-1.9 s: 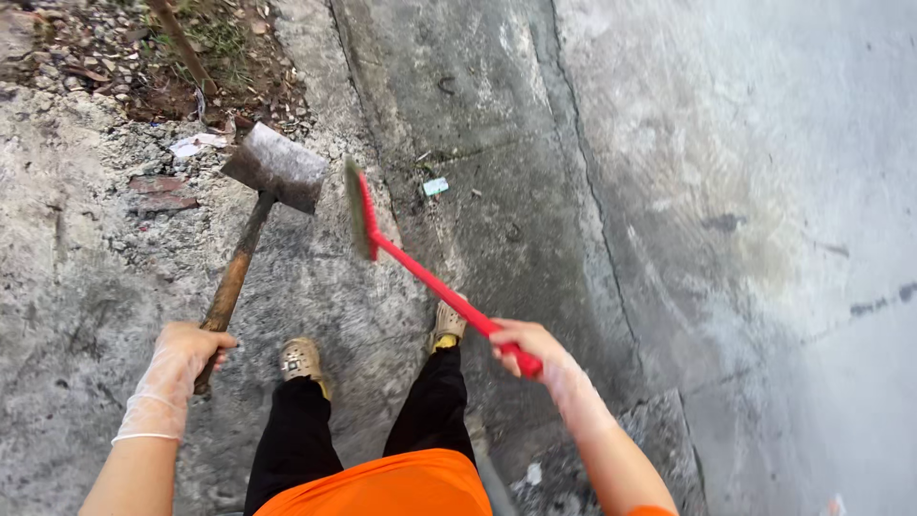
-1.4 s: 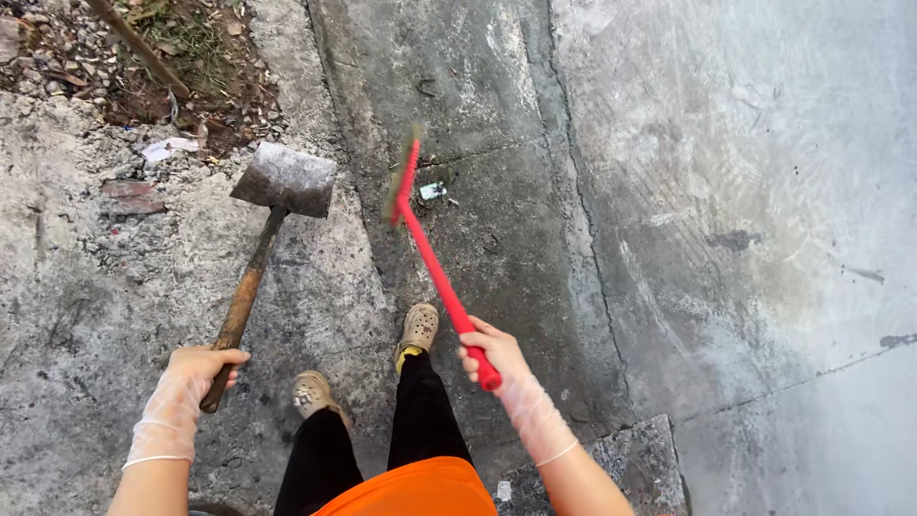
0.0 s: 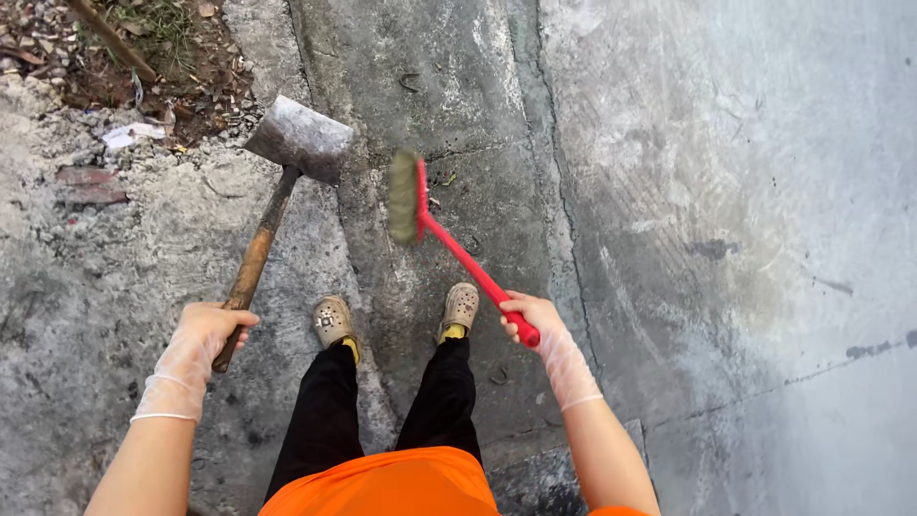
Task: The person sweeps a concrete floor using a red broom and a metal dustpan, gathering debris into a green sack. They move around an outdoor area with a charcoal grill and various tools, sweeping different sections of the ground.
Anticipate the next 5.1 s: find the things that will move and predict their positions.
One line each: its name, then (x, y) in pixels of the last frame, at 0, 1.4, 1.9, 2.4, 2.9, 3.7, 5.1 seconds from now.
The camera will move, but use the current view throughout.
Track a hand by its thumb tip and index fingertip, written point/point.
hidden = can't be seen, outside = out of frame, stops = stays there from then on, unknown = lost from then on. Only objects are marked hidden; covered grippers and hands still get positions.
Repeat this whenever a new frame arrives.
red broom: (446, 239) (506, 171) (525, 160) (490, 127) (524, 171) (484, 114) (417, 119)
metal shovel with wooden handle: (275, 209) (339, 209) (368, 196) (366, 169) (357, 95) (359, 94) (330, 114)
small light-blue packet: (497, 143) (497, 143) (497, 143) (497, 143) (497, 143) (497, 143) (452, 106)
left hand: (256, 318)/(248, 318) (340, 323)/(333, 327) (350, 305)/(341, 307) (330, 258)/(320, 259) (285, 162)/(276, 162) (250, 118)/(251, 112) (205, 120)/(212, 118)
right hand: (502, 304)/(502, 289) (527, 239)/(526, 227) (549, 222)/(544, 214) (515, 187)/(510, 186) (490, 274)/(511, 270) (462, 173)/(460, 174) (360, 187)/(388, 183)

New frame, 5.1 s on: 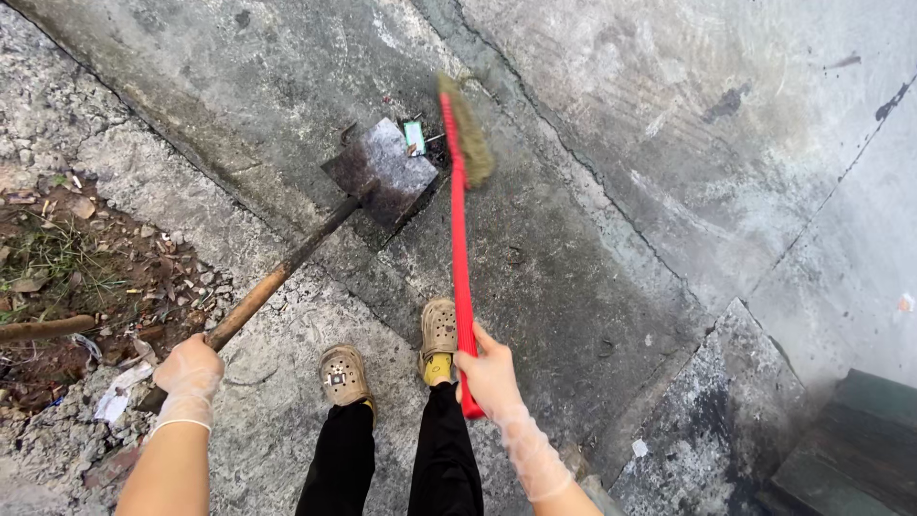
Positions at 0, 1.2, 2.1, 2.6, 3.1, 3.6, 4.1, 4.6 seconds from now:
red broom: (458, 229) (526, 269) (489, 316) (445, 308) (445, 297) (438, 281) (454, 312) (417, 396)
metal shovel with wooden handle: (312, 244) (310, 277) (309, 282) (299, 300) (306, 326) (313, 329) (308, 339) (300, 364)
small light-blue packet: (414, 138) (372, 177) (359, 186) (354, 194) (354, 212) (356, 213) (356, 219) (293, 287)
left hand: (203, 352)/(204, 341) (221, 411)/(211, 391) (227, 423)/(214, 404) (215, 443)/(205, 424) (246, 472)/(235, 458) (265, 481)/(253, 467) (260, 478)/(244, 467) (269, 490)/(262, 487)
right hand: (462, 354)/(473, 317) (554, 396)/(560, 359) (553, 461)/(556, 421) (511, 447)/(509, 409) (519, 429)/(516, 390) (533, 395)/(520, 359) (517, 435)/(518, 392) outside/(521, 473)

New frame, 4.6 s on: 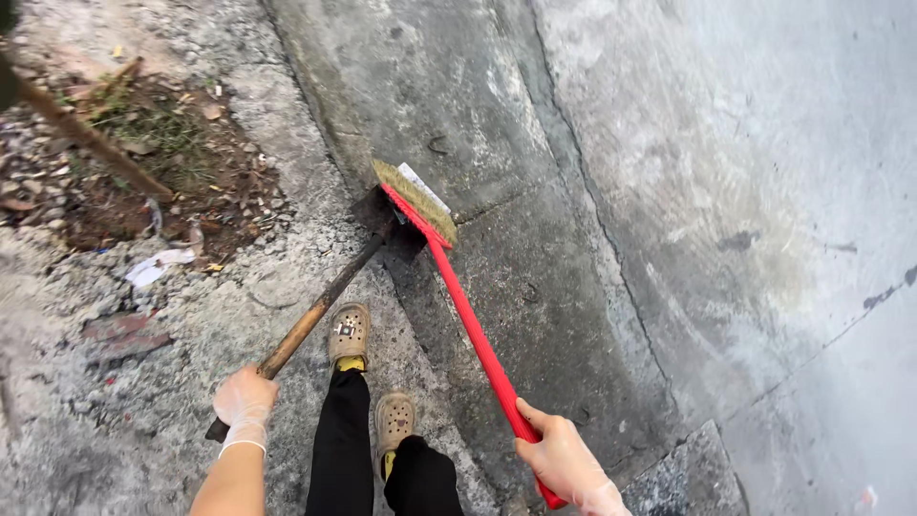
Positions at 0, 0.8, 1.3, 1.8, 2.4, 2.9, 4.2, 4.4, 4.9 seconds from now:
red broom: (461, 302) outside outside hidden hidden hidden outside outside outside
metal shovel with wooden handle: (337, 287) outside outside outside outside outside outside outside outside
small light-blue packet: (323, 267) outside outside outside hidden hidden hidden hidden hidden
left hand: (265, 381)/(258, 378) outside outside outside outside outside outside outside outside
right hand: (521, 441)/(523, 399) outside outside unknown

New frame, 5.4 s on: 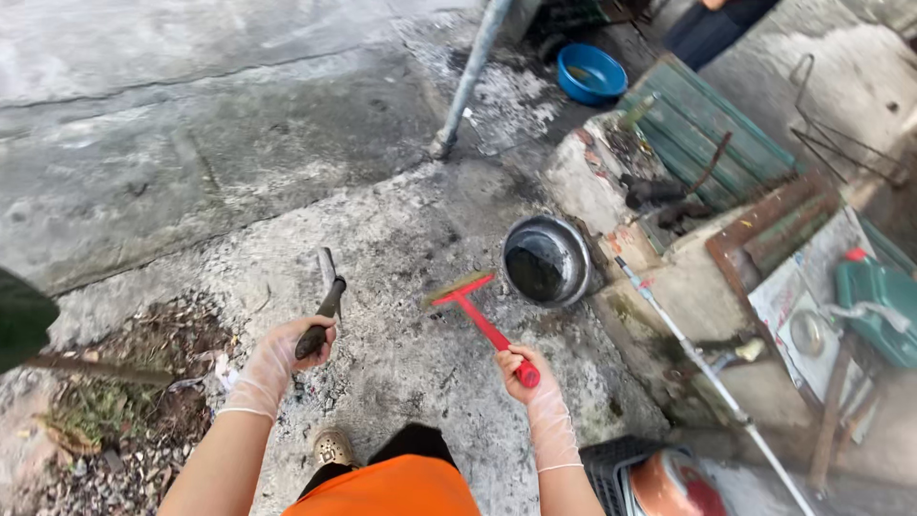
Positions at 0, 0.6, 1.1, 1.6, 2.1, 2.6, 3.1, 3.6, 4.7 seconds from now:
red broom: (479, 318) (464, 213) (415, 86) (408, 8) outside outside outside outside (805, 24)
metal shovel with wooden handle: (330, 301) (348, 181) (342, 74) outside outside outside outside outside (805, 38)
left hand: (333, 319)/(330, 326) (345, 184)/(342, 190) (349, 81)/(346, 85) outside outside outside outside outside (796, 36)/(791, 35)
right hand: (513, 344)/(508, 350) (487, 227)/(478, 231) (445, 108)/(435, 113) (419, 31)/(414, 37) outside outside outside outside (776, 12)/(770, 19)

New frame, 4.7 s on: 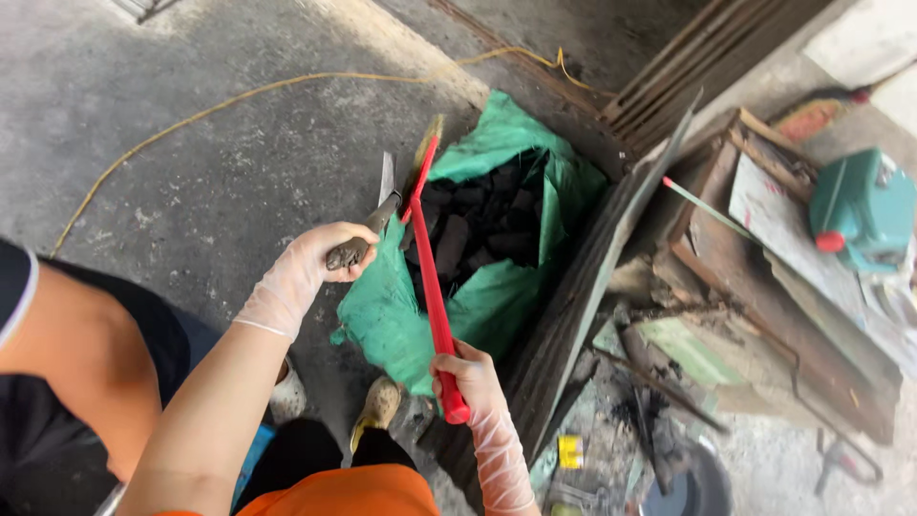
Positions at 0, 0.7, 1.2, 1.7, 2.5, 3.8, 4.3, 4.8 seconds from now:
red broom: (427, 265) (396, 104) (321, 8) outside outside (390, 35) (409, 13) (407, 15)
metal shovel with wooden handle: (378, 218) (316, 69) (242, 13) outside outside outside outside outside
left hand: (374, 239)/(369, 246) (318, 77)/(316, 83) (245, 21)/(247, 35) outside outside outside outside outside
right hand: (436, 360)/(433, 356) (405, 183)/(403, 180) (352, 47)/(349, 58) outside (375, 6)/(374, 13) (377, 19)/(375, 20) (384, 6)/(381, 7) (372, 12)/(370, 9)

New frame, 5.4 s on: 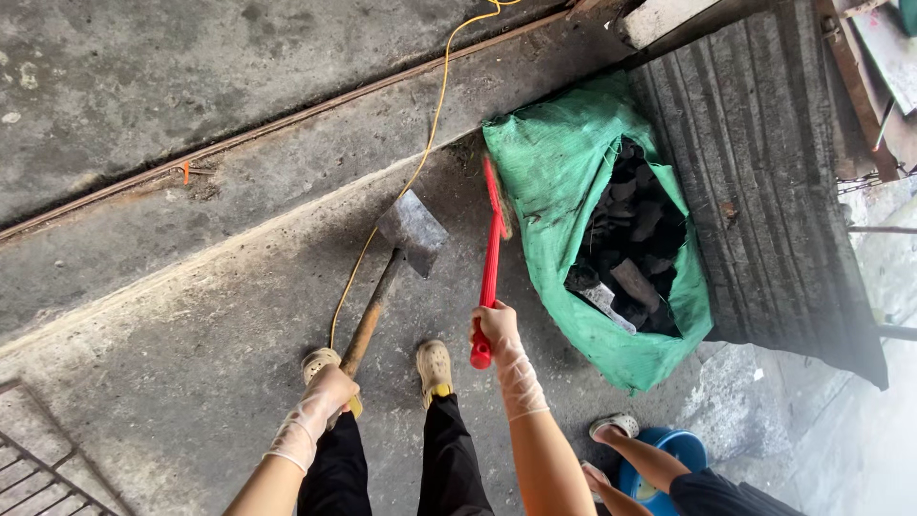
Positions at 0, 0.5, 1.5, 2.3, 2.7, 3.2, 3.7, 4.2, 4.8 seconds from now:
red broom: (493, 255) (510, 262) (538, 284) (529, 310) (526, 313) (527, 332) (524, 343) (617, 407) (763, 402)
metal shovel with wooden handle: (384, 284) (408, 305) (431, 321) (425, 322) (412, 320) (404, 332) (402, 337) (466, 346) (616, 331)
left hand: (355, 389)/(348, 393) (380, 405)/(366, 402) (424, 431)/(408, 422) (409, 434)/(401, 430) (390, 435)/(380, 432) (382, 445)/(365, 435) (374, 450)/(363, 447) (413, 459)/(401, 455) (562, 392)/(551, 387)
right hand: (470, 309)/(472, 307) (483, 316)/(482, 312) (557, 350)/(552, 329) (558, 382)/(553, 345) (551, 383)/(543, 357) (567, 412)/(561, 374) (559, 422)/(554, 384) outside/(647, 471) outside/(768, 486)

